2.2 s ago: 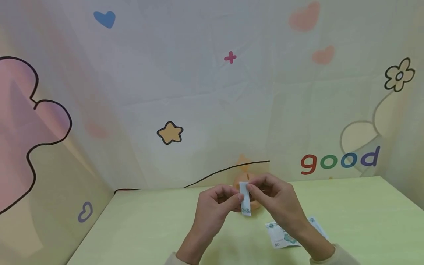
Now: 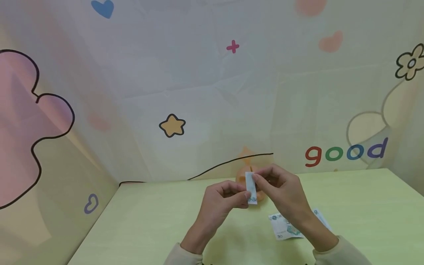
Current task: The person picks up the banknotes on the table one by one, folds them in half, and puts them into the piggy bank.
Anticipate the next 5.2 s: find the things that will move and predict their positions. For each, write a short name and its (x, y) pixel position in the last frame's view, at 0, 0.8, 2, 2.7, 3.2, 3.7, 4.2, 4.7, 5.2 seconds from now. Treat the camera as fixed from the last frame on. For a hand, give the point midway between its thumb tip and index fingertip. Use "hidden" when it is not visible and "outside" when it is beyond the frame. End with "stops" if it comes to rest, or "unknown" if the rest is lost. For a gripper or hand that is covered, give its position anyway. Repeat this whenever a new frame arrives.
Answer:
pale green banknote: (251, 188) (253, 185) (252, 185) (253, 188) (265, 167) (264, 153) (263, 151) (261, 152) (259, 153)
left hand: (249, 190) (251, 192) (249, 192) (249, 193) (246, 175) (246, 165) (246, 164) (247, 168) (248, 169)
right hand: (253, 175) (255, 173) (255, 172) (255, 175) (269, 157) (269, 145) (268, 143) (265, 144) (263, 146)

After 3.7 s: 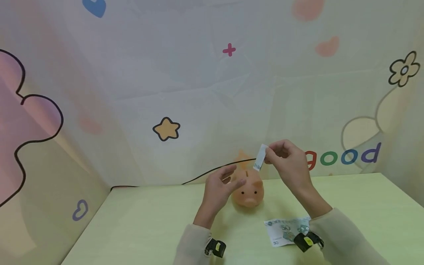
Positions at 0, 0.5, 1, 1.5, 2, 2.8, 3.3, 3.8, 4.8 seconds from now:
pale green banknote: (260, 158) (259, 155) (257, 156) (255, 157) (251, 161) (249, 163) stops
right hand: (265, 149) (264, 147) (261, 148) (259, 150) (255, 153) (253, 155) stops

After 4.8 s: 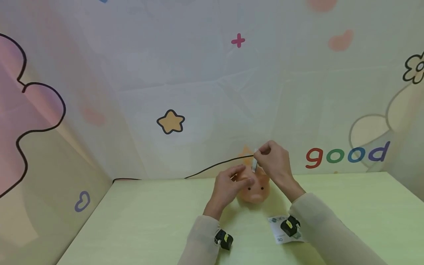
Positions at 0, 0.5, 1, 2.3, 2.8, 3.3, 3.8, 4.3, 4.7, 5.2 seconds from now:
pale green banknote: (255, 162) (253, 162) (253, 163) (252, 165) (253, 167) (253, 169) (253, 171) hidden hidden hidden
right hand: (258, 152) (254, 151) (255, 152) (254, 159) (255, 163) (254, 166) stops

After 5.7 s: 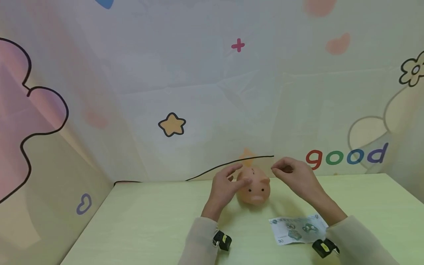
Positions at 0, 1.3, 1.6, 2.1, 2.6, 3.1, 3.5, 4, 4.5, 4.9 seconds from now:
pale green banknote: (299, 229) (299, 229) (299, 229) (309, 233) (310, 234) (312, 231) (313, 221) (290, 201) (274, 191) (280, 192)
left hand: (247, 168) (290, 210) (285, 214) (279, 222) (276, 220) (275, 216) (274, 207) (254, 188) (247, 180) (253, 181)
right hand: (270, 168) (303, 189) (308, 193) (312, 205) (314, 210) (315, 202) (312, 196) (300, 183) (287, 176) (279, 178)

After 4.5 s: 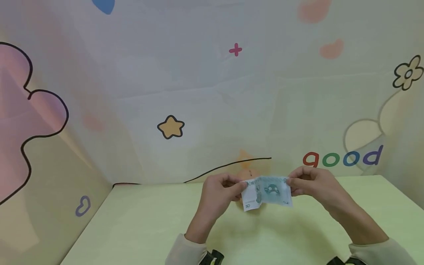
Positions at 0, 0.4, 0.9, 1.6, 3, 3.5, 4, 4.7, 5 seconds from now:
pale green banknote: (266, 191) (265, 193) (263, 195) (263, 201) (262, 195) (263, 191) (264, 191) (266, 188) (267, 185)
left hand: (245, 181) (250, 183) (253, 183) (261, 186) (254, 182) (251, 177) (250, 178) (251, 176) (254, 180)
right hand: (284, 178) (276, 180) (269, 182) (264, 187) (267, 182) (271, 178) (273, 175) (276, 174) (278, 172)

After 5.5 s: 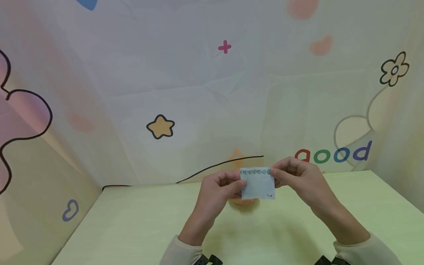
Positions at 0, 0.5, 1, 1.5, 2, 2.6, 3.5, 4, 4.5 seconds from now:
left hand: (245, 179) (245, 178) (247, 182) (248, 184) (249, 184) (248, 187) (252, 184) stops
right hand: (270, 169) (271, 169) (271, 166) (273, 165) (275, 166) (274, 165) (271, 169) (265, 173) (261, 175)

